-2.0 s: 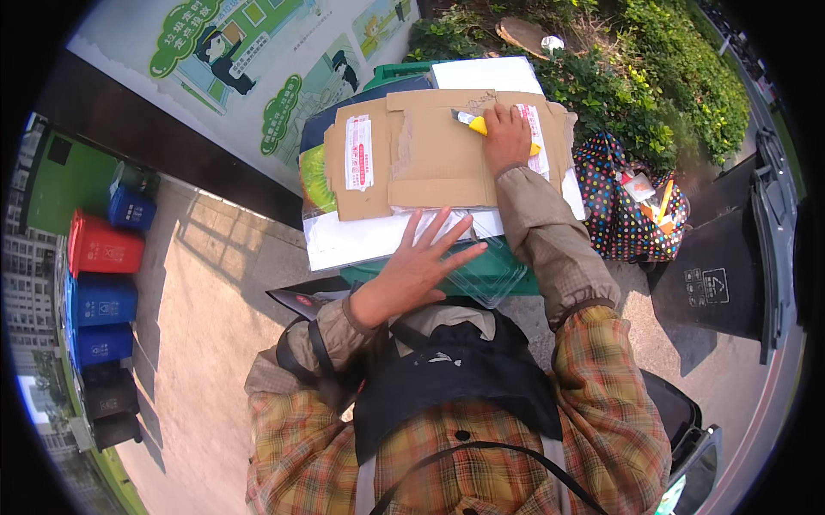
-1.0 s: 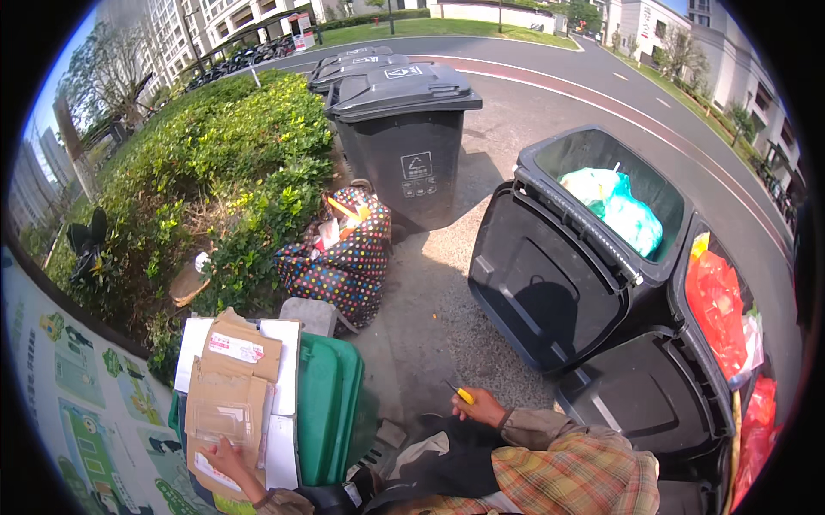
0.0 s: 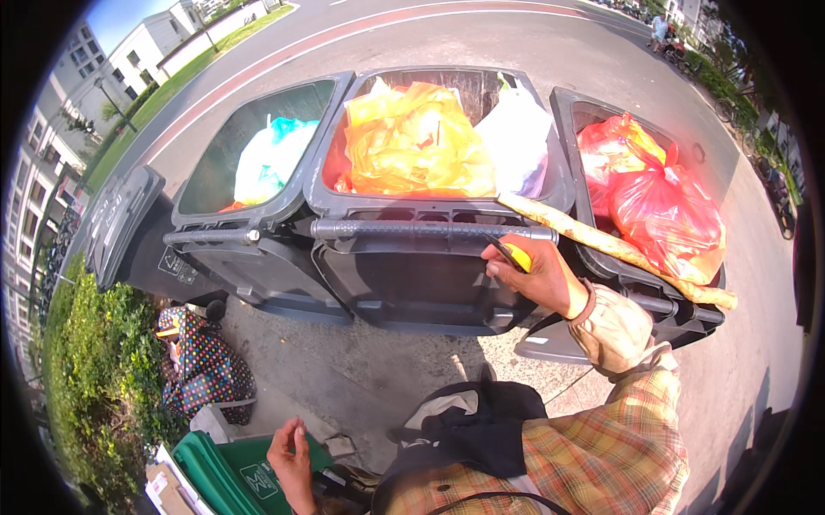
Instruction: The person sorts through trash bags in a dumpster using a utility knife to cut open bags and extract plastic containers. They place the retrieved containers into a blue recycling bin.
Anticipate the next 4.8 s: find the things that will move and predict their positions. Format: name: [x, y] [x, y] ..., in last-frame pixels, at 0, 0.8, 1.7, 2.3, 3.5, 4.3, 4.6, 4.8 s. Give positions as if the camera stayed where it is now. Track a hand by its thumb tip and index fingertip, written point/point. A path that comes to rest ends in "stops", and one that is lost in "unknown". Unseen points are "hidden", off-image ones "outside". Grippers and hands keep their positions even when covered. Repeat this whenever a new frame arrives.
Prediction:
yellow utility knife: [514, 255] [472, 160] [479, 116] [506, 68] hidden hidden hidden hidden
large red trash bag: [415, 144] [427, 164] [420, 154] [441, 163] [463, 199] [443, 192] [439, 232] [465, 261]
left hand: [300, 431]/[297, 421] [435, 216]/[426, 208] [416, 182]/[433, 163] [416, 210]/[438, 191] [426, 240]/[440, 229] [406, 164]/[395, 179] [388, 127]/[387, 140] [396, 125]/[397, 131]
right hand: [492, 269]/[490, 258] [473, 169]/[472, 164] [470, 130]/[469, 127] [496, 86]/[495, 78] [496, 240]/[495, 238] [450, 172]/[428, 150] [417, 236]/[415, 231] [414, 234]/[413, 234]

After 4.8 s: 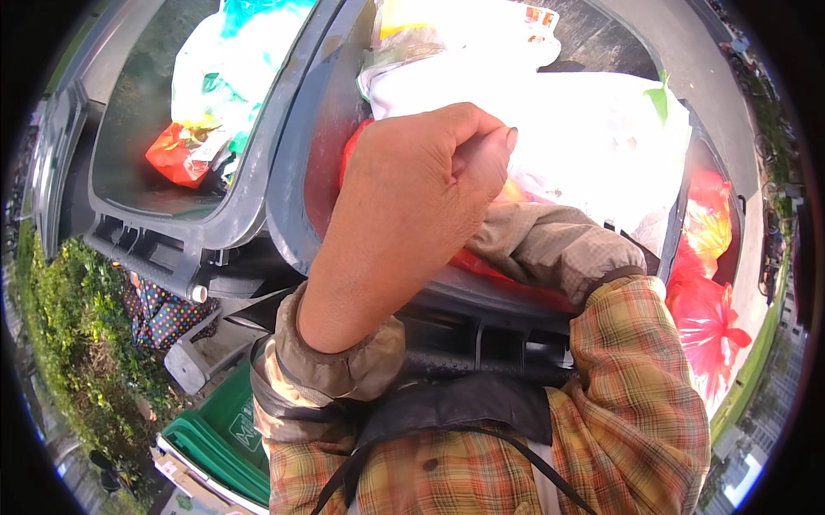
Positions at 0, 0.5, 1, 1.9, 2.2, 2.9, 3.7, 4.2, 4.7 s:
yellow utility knife: hidden [464, 150] [712, 305] [792, 333] [789, 286] [663, 57] [581, 120] [530, 84] [543, 130]
large red trash bag: [483, 251] [446, 198] [503, 223] stops
knotted red trash bag: [705, 332] [705, 332] [687, 340] [728, 336] [776, 329] [537, 97] [508, 85] [517, 85] [493, 109]
left hand: [499, 146]/[490, 145] [551, 276]/[569, 269] [518, 257]/[528, 253] [507, 263]/[513, 255] [532, 278]/[548, 269] [542, 276]/[552, 261] [453, 90]/[451, 84] [481, 113]/[482, 111] [413, 219]/[419, 221]
right hand: [430, 215]/[426, 204] [476, 189]/[479, 158] [699, 316]/[712, 312] unknown

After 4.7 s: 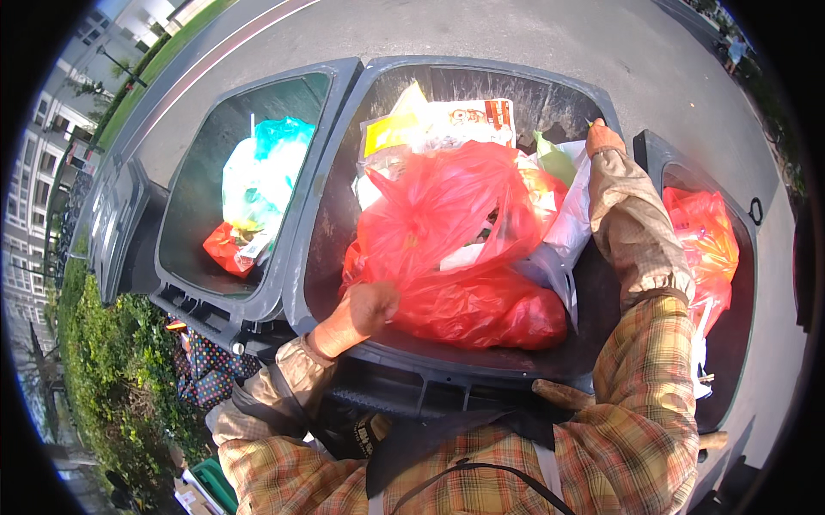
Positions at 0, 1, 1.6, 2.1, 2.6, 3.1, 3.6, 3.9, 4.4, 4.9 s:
yellow utility knife: [487, 221] [515, 297] [583, 215] [531, 183] [541, 196] [597, 268] [512, 373] [477, 368] [335, 472] [327, 457]
knotted red trash bag: [449, 212] [463, 206] [452, 213] [447, 200] [446, 205] [425, 212] stops
green soda can: hidden hidden [497, 217] [497, 217] [497, 217] [505, 254] [414, 397] [377, 374] [324, 494] [308, 492]
printed paper sheet: hidden [495, 272] [495, 272] [491, 287] [474, 289] [483, 292] stops
left hand: [387, 308]/[390, 309] [384, 228]/[380, 212] [361, 184]/[370, 173] [460, 324]/[473, 323] [446, 324]/[477, 319] [436, 260]/[450, 249] [280, 422]/[285, 388] [511, 475]/[512, 469] [503, 444]/[503, 438] [467, 472]/[475, 463]
right hand: [593, 129]/[596, 129] [517, 311]/[516, 300] [559, 232]/[553, 226] [523, 205]/[522, 192] [535, 226]/[532, 192] [560, 253]/[561, 224] [483, 392]/[464, 349] [439, 379]/[425, 336] [350, 467]/[320, 465] [329, 476]/[315, 450]

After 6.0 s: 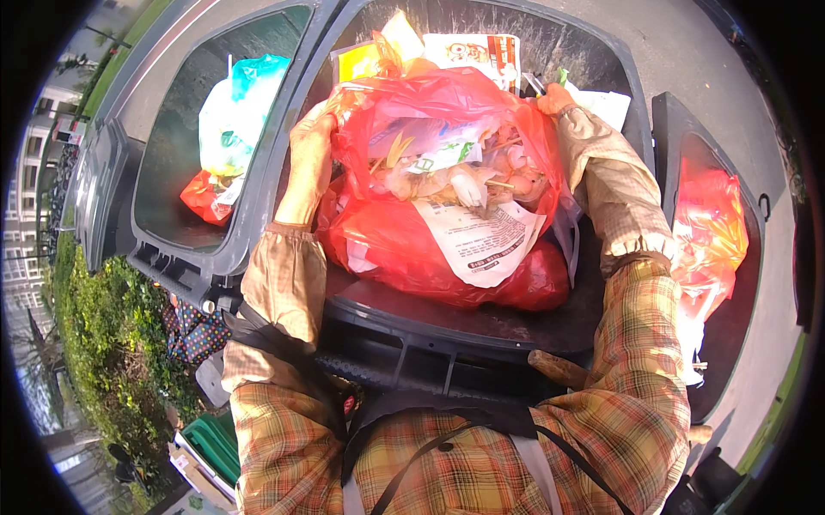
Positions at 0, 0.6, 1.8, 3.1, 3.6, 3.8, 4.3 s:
yellow utility knife: [535, 86] [501, 81] [426, 270] [437, 264] hidden hidden hidden
large red trash bag: [419, 261] [419, 261] [419, 261] [419, 261] [431, 288] [426, 275] [448, 279]
knotted red trash bag: [445, 142] [414, 147] [413, 195] [401, 203] [421, 199] [419, 191] [427, 207]
left hand: [333, 115]/[346, 98] [265, 104]/[276, 91] [362, 135]/[351, 122] [356, 253]/[344, 235] [404, 247]/[409, 247] [401, 247]/[401, 244] [448, 224]/[439, 198]
right hand: [531, 100]/[544, 97] [491, 95]/[502, 97] [420, 283]/[418, 271] [435, 276]/[438, 270] [441, 271]/[433, 266] [441, 261]/[435, 257] [438, 263]/[438, 255]

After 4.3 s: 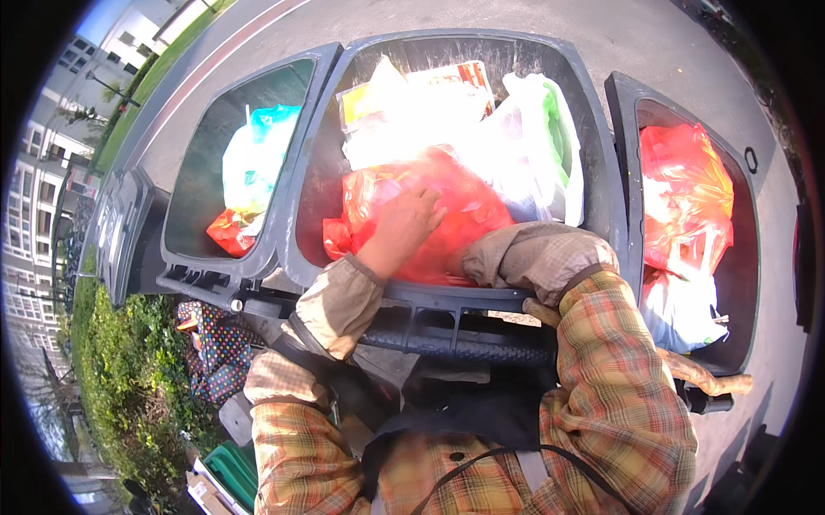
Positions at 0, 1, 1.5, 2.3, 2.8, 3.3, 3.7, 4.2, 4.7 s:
yellow utility knife: hidden [491, 178] [479, 159] [463, 136] [457, 150] [551, 89] [550, 84] [559, 54] [568, 54]
large red trash bag: [454, 280] [513, 258] stops
knotted red trash bag: [425, 212] [433, 225] [430, 229] [430, 226] [432, 222] [412, 202] [420, 198] [422, 199] [413, 200]
small clear plastic bottle: hidden hidden hidden [453, 161] [452, 162] [535, 115] [528, 109] [554, 87] [555, 97]
left hand: [444, 221]/[433, 200] [430, 186]/[418, 183] [427, 203]/[412, 205] [415, 207]/[403, 205] [427, 201]/[412, 207] [452, 198]/[447, 190] [494, 269]/[496, 264] [489, 271]/[484, 272] [476, 254]/[475, 254]
right hand: [446, 273]/[445, 267] [487, 189]/[481, 173] [483, 162]/[479, 156] [461, 156]/[466, 135] [456, 168]/[458, 138] [544, 121]/[552, 83] [538, 111]/[548, 83] [548, 75]/[558, 55] [560, 80]/[570, 56]

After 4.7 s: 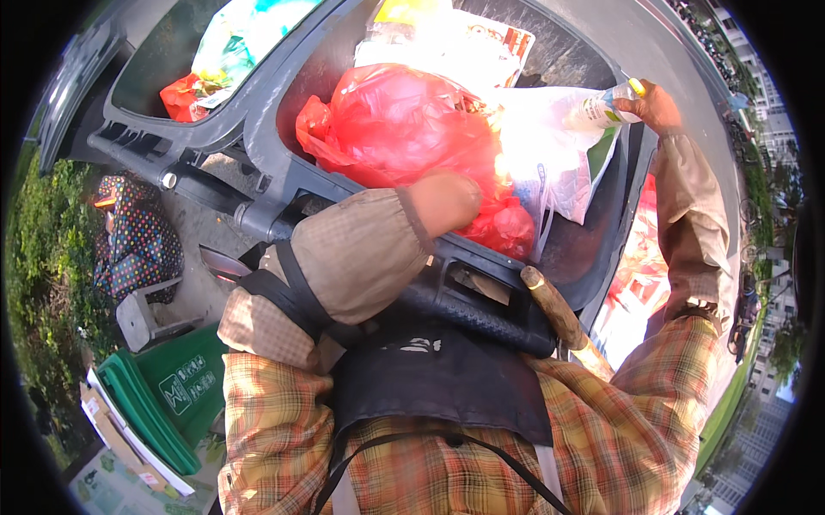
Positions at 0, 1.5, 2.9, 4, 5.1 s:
yellow utility knife: [635, 88] [290, 204] [649, 382] [625, 321] [674, 300]
red trash bag with orange contents: [642, 251] [642, 251] [642, 251] [642, 251] [662, 254]
small clear plastic bottle: [601, 111] [240, 286] hidden hidden hidden
white and green plastic bag: [552, 148] [567, 120] stops
left hand: [464, 207]/[462, 207] [472, 215]/[479, 203] [444, 169]/[457, 158] [644, 348]/[649, 335] [666, 254]/[660, 246]
right hand: [617, 101]/[633, 90] [243, 302]/[221, 247] [645, 376]/[645, 369] [620, 327]/[628, 308] [667, 270]/[671, 268]

